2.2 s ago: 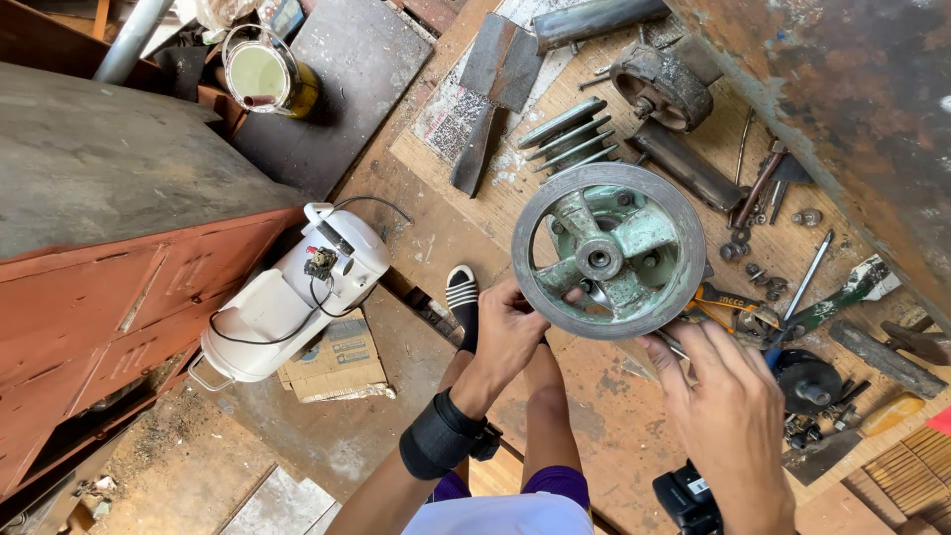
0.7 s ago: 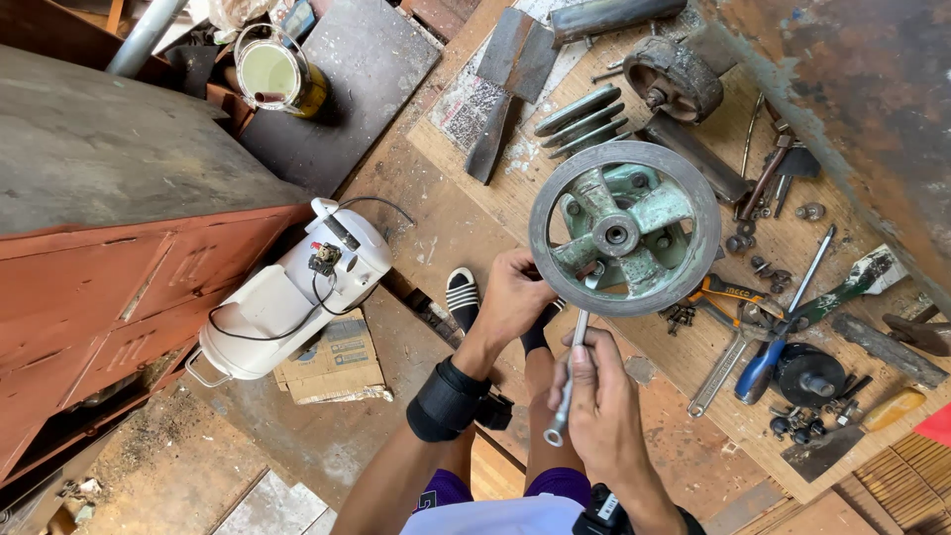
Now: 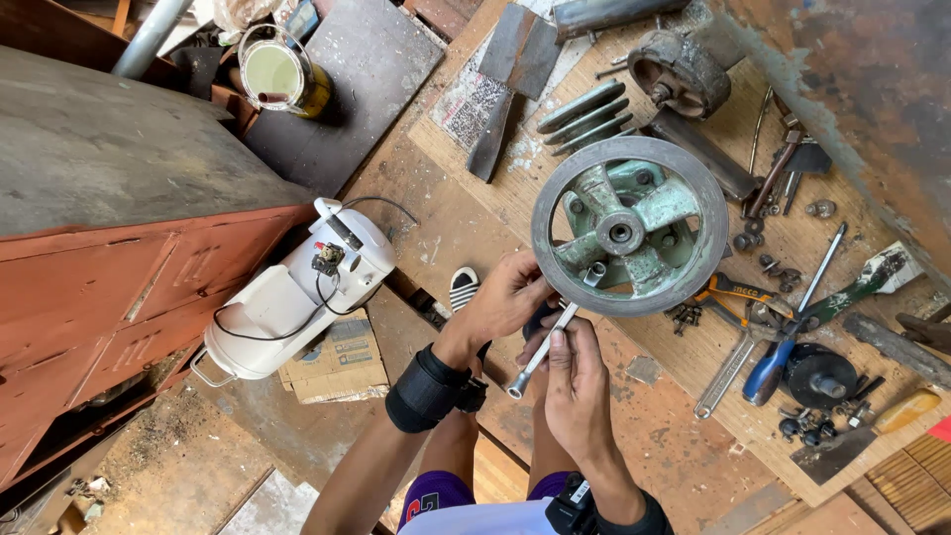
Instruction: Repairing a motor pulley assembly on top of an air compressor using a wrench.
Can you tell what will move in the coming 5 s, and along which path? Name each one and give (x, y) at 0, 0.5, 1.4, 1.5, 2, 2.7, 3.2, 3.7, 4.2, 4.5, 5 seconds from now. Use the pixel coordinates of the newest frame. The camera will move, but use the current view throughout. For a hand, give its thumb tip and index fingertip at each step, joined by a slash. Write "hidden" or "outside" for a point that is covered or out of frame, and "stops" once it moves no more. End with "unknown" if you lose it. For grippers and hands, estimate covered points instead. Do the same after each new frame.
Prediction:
silver ring wrench: (557, 330) (659, 331) (720, 280) (722, 283) (719, 302) (608, 348) (561, 338) (538, 324) (532, 319) (529, 313) (508, 260)
left hand: (562, 273)/(576, 270) (580, 280)/(579, 261) (590, 281)/(594, 269) (596, 283)/(595, 265) (595, 275)/(590, 262) (587, 276)/(591, 268) (548, 301)/(563, 284) (492, 370)/(500, 350) (478, 352)/(489, 336) (472, 344)/(487, 330) (440, 243)/(450, 228)
right hand: (557, 335)/(540, 325) (668, 335)/(666, 329) (698, 283)/(698, 271) (701, 288)/(698, 272) (693, 305)/(709, 289) (609, 360)/(594, 349) (556, 348)/(540, 339) (531, 334)/(521, 325) (609, 298)/(618, 281) (605, 295)/(611, 275) (598, 297)/(609, 274)

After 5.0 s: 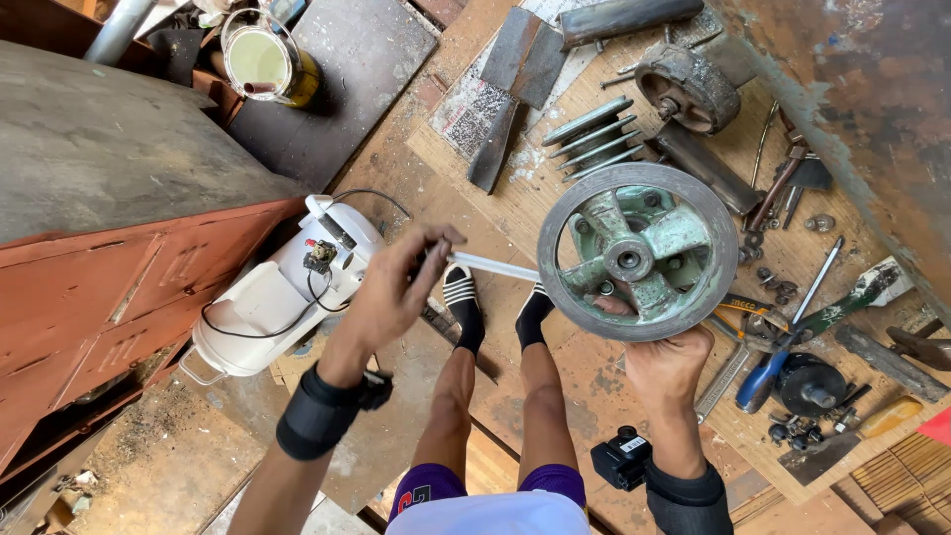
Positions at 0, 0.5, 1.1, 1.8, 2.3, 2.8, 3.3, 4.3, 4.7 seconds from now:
silver ring wrench: (514, 270) (528, 203) (559, 181) (514, 288) (569, 360) (622, 355) (671, 346) (725, 320) (725, 323)
left hand: (445, 253)/(455, 236) (494, 140)/(492, 124) (546, 115)/(537, 93) (461, 285)/(464, 277) (548, 399)/(552, 399) (610, 402)/(616, 392) (593, 289)/(590, 278) (600, 288)/(599, 287) (600, 289)/(597, 287)
right hand: (603, 309)/(615, 287) (600, 304)/(608, 291) (598, 304)/(614, 287) (598, 303)/(614, 286) (604, 330)/(622, 311) (610, 371)/(623, 369) (664, 356)/(676, 337) (706, 316)/(724, 304) (704, 314)/(735, 304)

